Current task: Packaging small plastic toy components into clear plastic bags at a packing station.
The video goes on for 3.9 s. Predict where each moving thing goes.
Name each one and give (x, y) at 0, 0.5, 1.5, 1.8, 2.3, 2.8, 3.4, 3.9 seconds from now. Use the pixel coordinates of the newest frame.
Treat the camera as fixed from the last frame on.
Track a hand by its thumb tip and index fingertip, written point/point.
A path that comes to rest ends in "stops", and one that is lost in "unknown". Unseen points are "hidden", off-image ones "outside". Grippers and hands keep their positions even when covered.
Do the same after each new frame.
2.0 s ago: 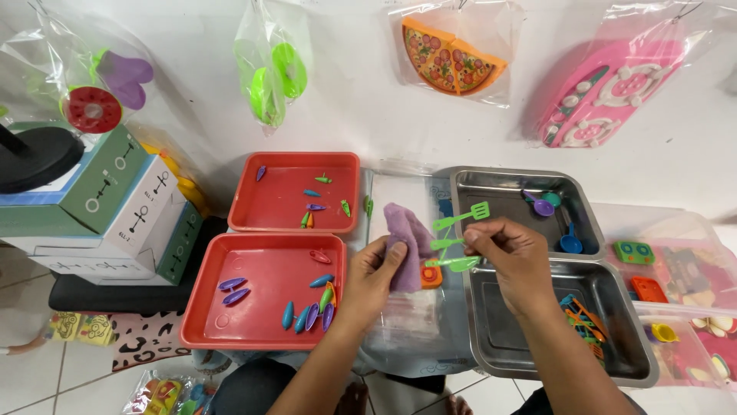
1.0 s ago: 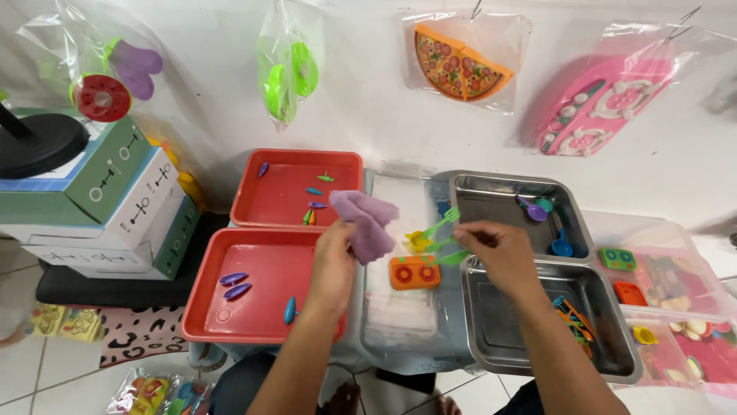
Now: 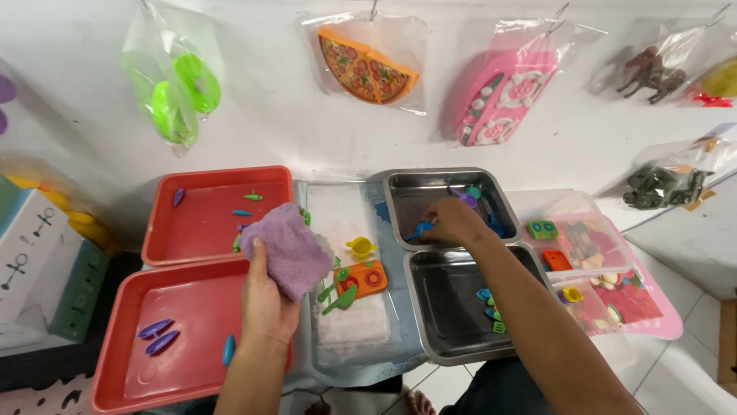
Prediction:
purple cloth: (288, 249) (358, 268) (366, 294) (354, 288) (325, 272) (344, 273) (341, 269) (152, 248)
blue toy pan: (421, 229) (344, 253) hidden hidden (322, 256) (356, 259) (383, 231) (352, 252)
left hand: (255, 237)/(272, 230) (312, 249)/(355, 240) (355, 299)/(351, 284) (355, 281)/(348, 264) (325, 267)/(338, 267) (339, 273)/(346, 267) (334, 262)/(341, 278) (99, 247)/(121, 233)
right hand: (425, 235)/(427, 220) (362, 258)/(342, 236) (376, 287)/(371, 285) (372, 277)/(366, 270) (351, 282)/(336, 268) (356, 276)/(354, 255) (401, 223)/(395, 214) (359, 244)/(358, 240)

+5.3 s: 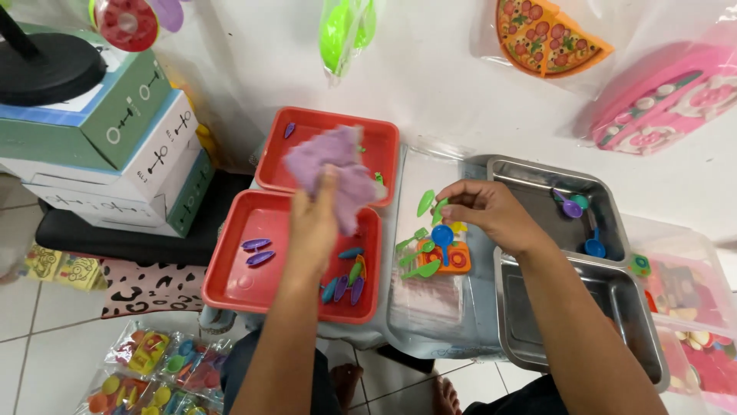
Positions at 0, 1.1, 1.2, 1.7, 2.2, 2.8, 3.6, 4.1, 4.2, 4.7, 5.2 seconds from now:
purple cloth: (334, 173) (200, 148) (201, 151) (208, 151) (183, 152) (195, 155) stops
pair of green leaf-shaped toy pieces: (432, 206) hidden hidden hidden (417, 186) stops
small green toy vegetable: (379, 179) (379, 179) (379, 179) (379, 179) (379, 179) (379, 179) (379, 179) (379, 179) (379, 179) (346, 151) (346, 150)
small blue toy vegetable: (339, 156) (339, 156) (339, 156) (339, 156) (339, 156) (339, 156) (339, 156) (339, 136) (335, 143) stops
left hand: (333, 160)/(335, 170) (150, 148)/(169, 142) (152, 147)/(173, 141) (158, 150)/(180, 145) (131, 151)/(156, 144) (147, 156)/(169, 145) (152, 155)/(177, 144) (151, 156)/(175, 143) (151, 156)/(174, 142) (146, 158)/(171, 146) (154, 153)/(179, 145)
right hand: (444, 212)/(439, 199) (347, 177)/(333, 176) (347, 176)/(338, 172) (346, 167)/(341, 146) (353, 163)/(353, 141) (355, 157)/(343, 139) (352, 174)/(340, 156) (344, 144)/(333, 132) (348, 132)/(335, 119) (355, 159)/(342, 141) (352, 157)/(340, 144)

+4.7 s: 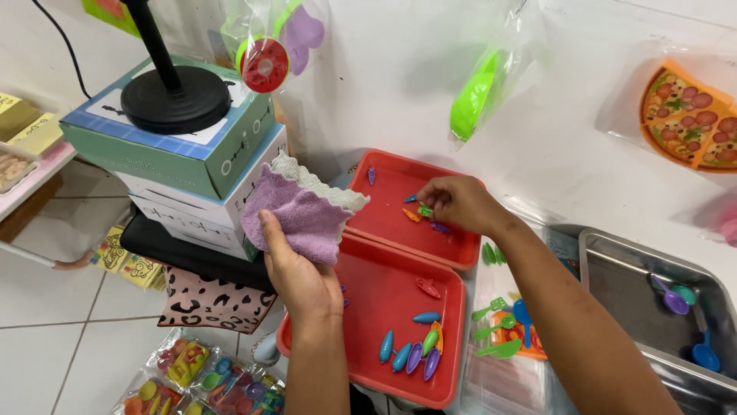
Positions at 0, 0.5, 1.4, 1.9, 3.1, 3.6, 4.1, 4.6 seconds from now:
purple cloth: (302, 211) (307, 209) (324, 213) (528, 273) (559, 325) (571, 331) (551, 322) (550, 325)
small green toy vegetable: (425, 211) (426, 214) (423, 227) (597, 297) hidden hidden (620, 375) (605, 358)
left hand: (262, 210)/(280, 198) (271, 208)/(286, 197) (299, 205)/(315, 199) (512, 316)/(520, 310) (575, 347)/(575, 341) (578, 353)/(583, 350) (562, 339)/(563, 332) (569, 345)/(564, 332)
right hand: (434, 221)/(423, 201) (434, 220)/(423, 206) (429, 232)/(421, 208) (565, 299)/(572, 278) (584, 360)/(586, 339) (597, 365)/(586, 339) (575, 372)/(570, 335) (580, 358)/(576, 324)

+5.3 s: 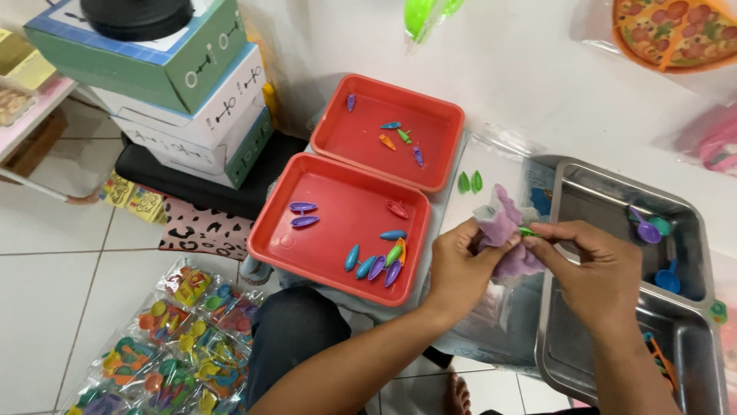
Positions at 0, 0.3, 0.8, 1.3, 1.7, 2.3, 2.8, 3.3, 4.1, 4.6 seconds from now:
purple cloth: (507, 231) (478, 210) (451, 205) (409, 168) (479, 222) (493, 227) (489, 239) (496, 239) (556, 232) (585, 177)
small green toy vegetable: (527, 232) (552, 201) (486, 229) (494, 243) hidden hidden hidden hidden hidden hidden
left hand: (513, 244)/(512, 230) (489, 215)/(489, 206) (471, 205)/(468, 199) (427, 171)/(419, 167) (484, 221)/(487, 225) (504, 240)/(493, 232) (507, 229)/(497, 238) (518, 235)/(509, 221) (483, 234)/(483, 235) (457, 276)/(477, 216)
right hand: (531, 244)/(536, 225) (555, 217)/(566, 203) (487, 236)/(495, 221) (507, 254)/(505, 240) (526, 241)/(513, 221) (517, 250)/(518, 230) (525, 244)/(525, 227) (519, 250)/(522, 227) (622, 214)/(626, 201) (639, 148)/(635, 145)

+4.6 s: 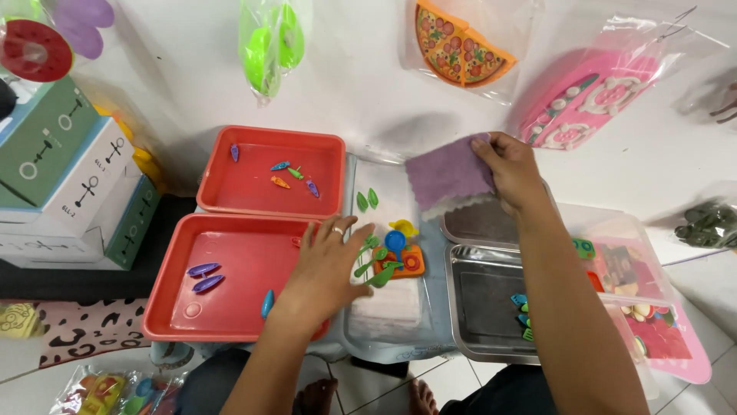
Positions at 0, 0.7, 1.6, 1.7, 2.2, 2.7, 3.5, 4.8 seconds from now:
purple cloth: (451, 175) (423, 188) stops
green toy utensil set: (375, 261) (366, 226) (370, 220) stops
orange toy stove: (401, 262) (401, 262) (401, 262) (401, 262) (401, 262) (395, 240) (395, 236) (399, 232)
yellow toy pot: (404, 229) (402, 208) stops
clear plastic bag: hidden hidden (369, 271) (374, 275) (388, 261) (395, 261) (413, 259) (400, 216)
left hand: (365, 289)/(369, 231) (356, 298)/(368, 224) (338, 257)/(366, 233) (339, 263)/(372, 236) (372, 279)/(373, 265) (378, 285)/(378, 284) (386, 261)/(388, 256) (391, 254)/(394, 241)
right hand: (474, 145)/(472, 144) (388, 249)/(379, 233) (402, 293)/(396, 290) (406, 286)/(399, 285) (413, 272)/(404, 269) (405, 250)/(397, 238) (396, 245)/(396, 236) (393, 244)/(407, 207)

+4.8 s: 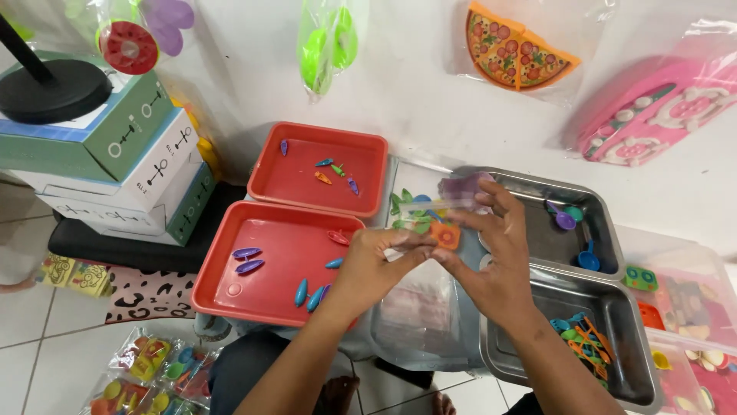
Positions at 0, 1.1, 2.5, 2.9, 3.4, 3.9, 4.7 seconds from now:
clear plastic bag: (443, 219) (439, 238) (454, 215) (466, 242) (416, 244) (419, 249) (391, 244)
left hand: (430, 255)/(434, 243) (432, 248)/(435, 232) (427, 256)/(416, 196) (430, 252)/(440, 229) (393, 221)/(401, 209) (417, 237)/(423, 226) (381, 209)/(384, 208)
right hand: (433, 246)/(450, 211) (449, 246)/(453, 237) (430, 283)/(445, 220) (459, 257)/(446, 255) (424, 297)/(413, 258) (439, 259)/(458, 217) (447, 257)/(459, 218)

